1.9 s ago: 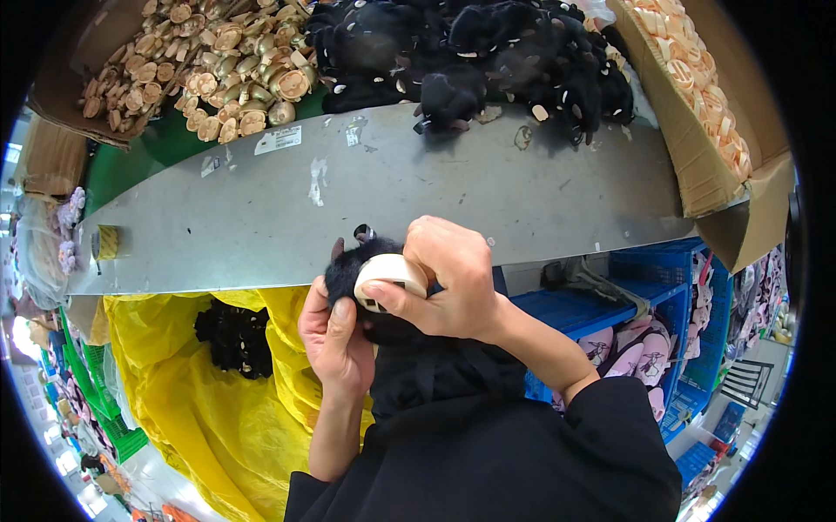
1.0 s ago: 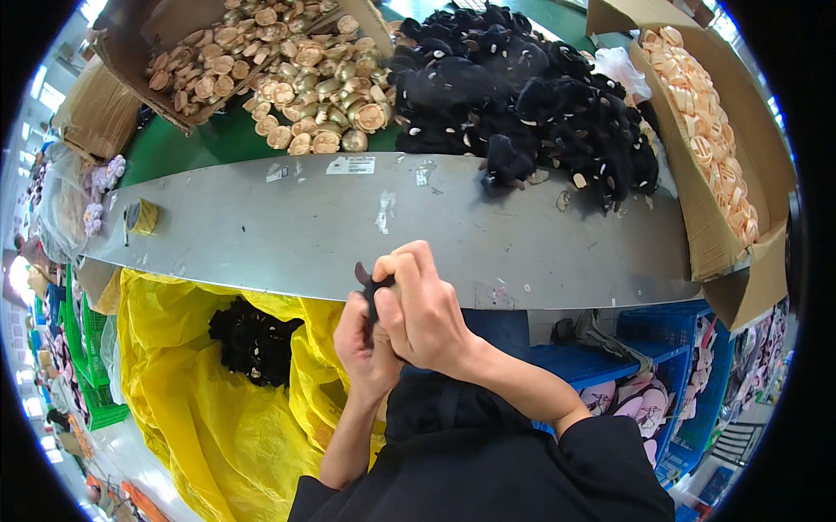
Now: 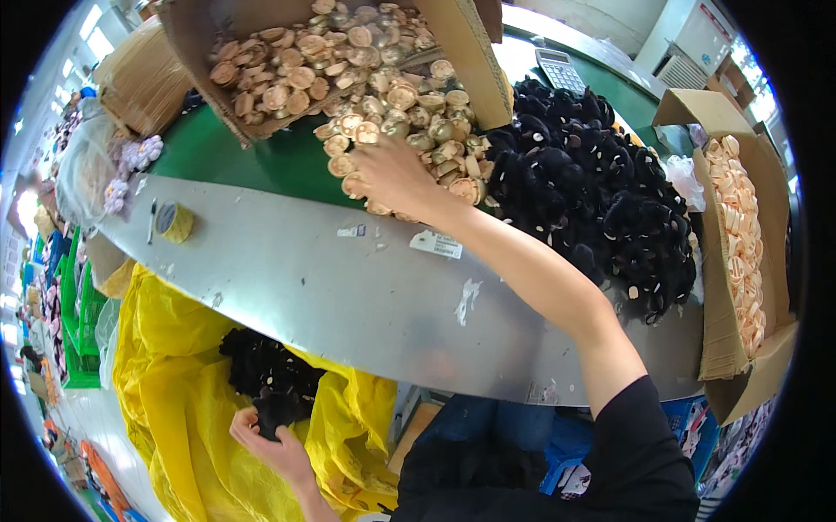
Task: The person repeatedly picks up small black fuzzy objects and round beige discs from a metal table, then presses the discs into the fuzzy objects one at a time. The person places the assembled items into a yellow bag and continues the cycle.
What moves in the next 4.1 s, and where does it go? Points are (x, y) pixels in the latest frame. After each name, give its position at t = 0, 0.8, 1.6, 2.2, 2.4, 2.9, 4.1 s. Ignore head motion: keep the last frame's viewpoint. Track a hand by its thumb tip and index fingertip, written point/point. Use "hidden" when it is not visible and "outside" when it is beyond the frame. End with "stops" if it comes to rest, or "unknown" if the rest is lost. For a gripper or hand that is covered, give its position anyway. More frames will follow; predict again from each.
black plush toy with brown horns: (512, 224) (509, 216) (474, 367) (477, 394) (471, 395) (465, 432) (471, 432)
left hand: (276, 433)/(257, 415) (363, 391)/(362, 380) (497, 374)/(487, 346) (473, 385)/(473, 374) (465, 411)/(472, 375) (477, 435)/(462, 399) (491, 438)/(474, 388)
right hand: (351, 186)/(360, 169) (522, 207)/(512, 191) (518, 377)/(526, 378) (513, 402)/(512, 401) (516, 394)/(504, 386) (514, 419)/(501, 422) (511, 420)/(516, 426)

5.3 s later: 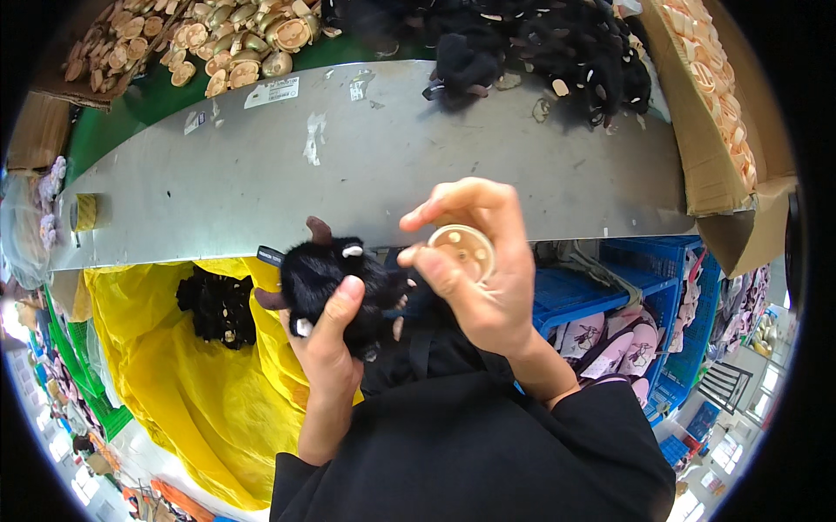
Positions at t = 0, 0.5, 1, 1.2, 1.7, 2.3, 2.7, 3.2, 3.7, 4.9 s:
black plush toy with brown horns: (334, 290) (334, 282) (348, 288) (355, 288) (353, 274) (371, 276) (384, 291) (355, 271) (360, 264) (362, 244)
gold domed disc with beige back: (460, 254) (429, 273) (425, 270) (432, 269) (405, 270) (430, 257) (414, 237) (409, 243) (412, 259) (396, 240)
left hand: (359, 284)/(319, 228) (360, 277)/(327, 232) (384, 290)/(347, 240) (384, 296)/(358, 257) (378, 286)/(365, 258) (367, 289)/(363, 270) (379, 316)/(388, 262) (356, 271)/(350, 252) (372, 272)/(371, 252) (391, 253)/(379, 248)
right hand: (413, 255)/(434, 206) (390, 278)/(391, 254) (437, 257)/(395, 243) (436, 265)/(408, 234) (371, 293)/(390, 227) (396, 279)/(408, 232) (390, 260)/(386, 229) (397, 263)/(388, 232) (382, 274)/(395, 235) (395, 226)/(388, 208)

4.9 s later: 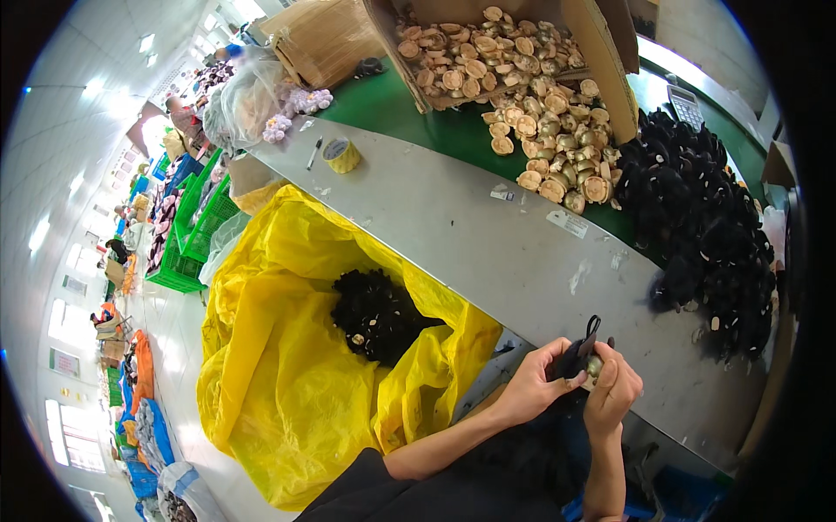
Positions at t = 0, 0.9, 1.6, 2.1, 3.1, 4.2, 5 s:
black plush toy with brown horns: (573, 359) (575, 376) (571, 373) (491, 376) (494, 386) (584, 407) (572, 433)
gold domed disc with beige back: (594, 368) (583, 395) (569, 390) hidden hidden hidden hidden
left hand: (585, 374)/(577, 367) (570, 392)/(584, 368) (557, 376)/(562, 363) (468, 357)/(501, 360) (477, 374)/(497, 367) (577, 429)/(567, 409) (565, 433)/(555, 431)
right hand: (603, 359)/(599, 348) (604, 397)/(589, 376) (569, 399)/(579, 369) (487, 414)/(503, 405) (503, 396)/(515, 391) (632, 393)/(600, 404) (568, 437)/(584, 427)

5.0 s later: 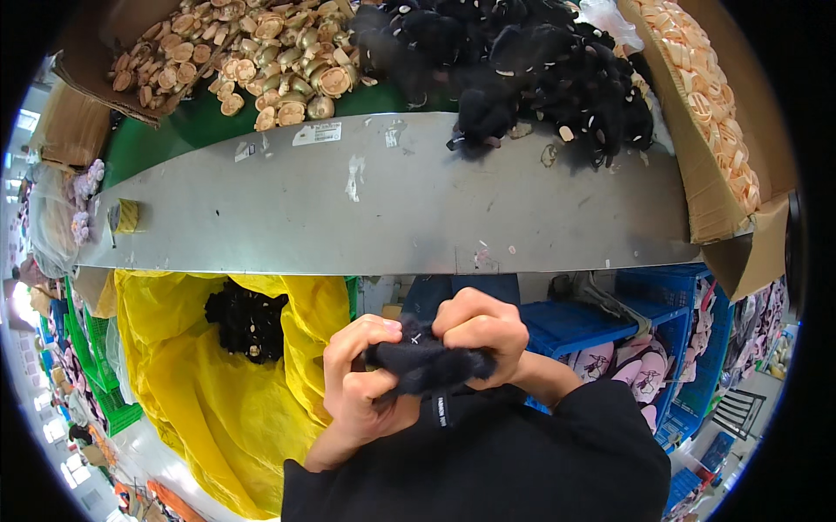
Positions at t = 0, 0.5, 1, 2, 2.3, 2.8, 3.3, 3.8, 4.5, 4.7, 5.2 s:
black plush toy with brown horns: (425, 360) (430, 310) (425, 298) (430, 296) (446, 311) (428, 310) (396, 292) (397, 288) (405, 289) (422, 281) (390, 294)
beige slotted plastic cap: hidden hidden hidden hidden hidden hidden hidden hidden (633, 84) (564, 157) (428, 285)
left hand: (424, 359)/(392, 375) (423, 325)/(387, 289) (415, 316)/(399, 316) (434, 293)/(407, 266) (435, 333)/(444, 273) (422, 309)/(412, 283) (381, 296)/(373, 268) (381, 295)/(372, 266) (399, 293)/(386, 272) (417, 287)/(403, 263) (410, 305)/(403, 281)
right hand: (426, 366)/(436, 346) (403, 343)/(434, 285) (422, 330)/(411, 264) (444, 317)/(405, 284) (455, 299)/(433, 307) (490, 244)/(485, 251) (652, 106)/(658, 101) (624, 82)/(640, 73) (621, 89)/(639, 70) (552, 172)/(561, 115) (422, 316)/(413, 233)

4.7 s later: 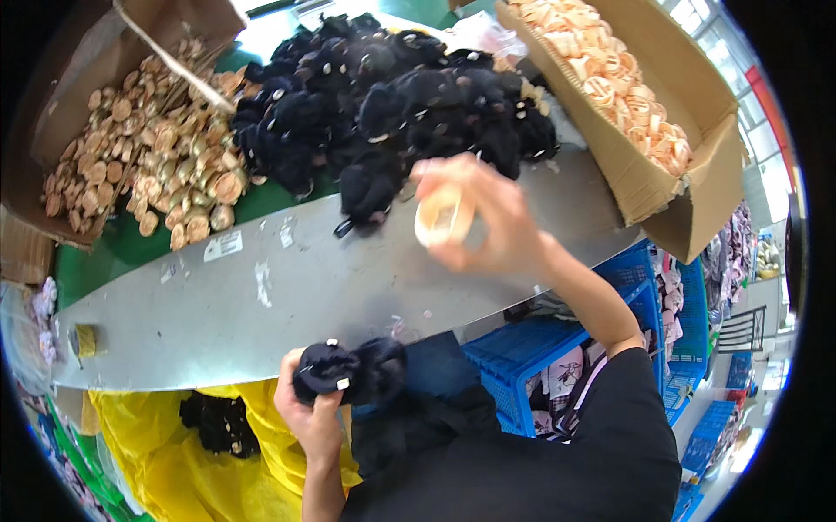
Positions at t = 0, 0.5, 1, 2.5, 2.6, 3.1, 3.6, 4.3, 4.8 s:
black plush toy with brown horns: (344, 372) (317, 391) (333, 394) (336, 418) (338, 419) (328, 406) (312, 389) (316, 365) (264, 413)
beige slotted plastic cap: (444, 218) (340, 382) (376, 405) hidden (349, 418) (349, 407) (339, 396) (327, 364) hidden
left hand: (339, 380)/(322, 359) (337, 396)/(326, 376) (349, 399)/(343, 382) (363, 412)/(350, 391) (367, 409)/(348, 390) (349, 406)/(311, 390) (305, 405)/(307, 396) (330, 369)/(322, 379) (253, 416)/(246, 418)
right hand: (439, 235)/(428, 176) (348, 406)/(306, 345) (361, 373)/(346, 380) (304, 375)/(322, 367) (302, 371)/(320, 365) (325, 362)/(344, 383) (313, 403)/(351, 378) (323, 365)/(309, 351) (261, 362)/(265, 339)

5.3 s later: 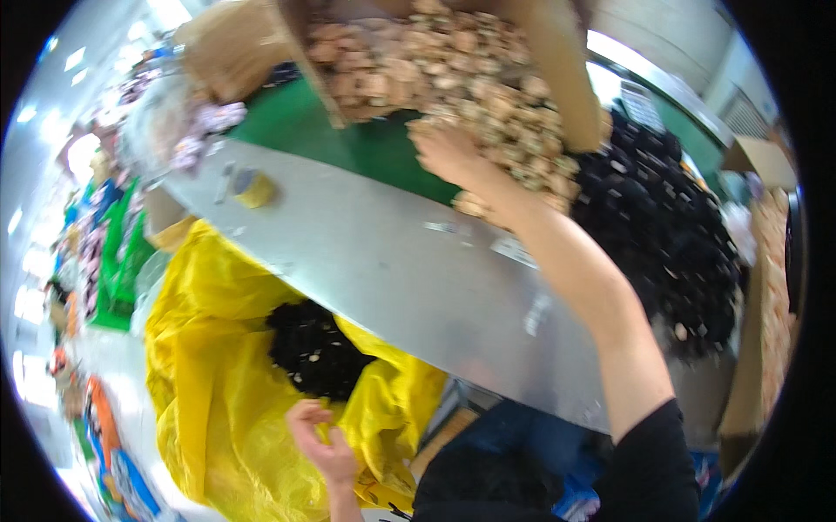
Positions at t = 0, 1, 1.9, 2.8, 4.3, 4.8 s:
gold domed disc with beige back: hidden hidden (651, 274) (654, 442) (595, 438) (601, 435)
black plush toy with brown horns: (657, 329) (657, 329) (657, 329) (656, 372) (581, 439) (584, 450)
left hand: (334, 428)/(320, 408) (428, 441)/(442, 441) (436, 432)/(448, 431) (614, 377)/(639, 347) (561, 437)/(550, 416) (551, 450)/(547, 403)
right hand: (430, 153)/(424, 139) (446, 190)/(455, 178) (641, 270)/(631, 265) (645, 433)/(643, 427) (583, 420)/(578, 438) (589, 419)/(583, 435)

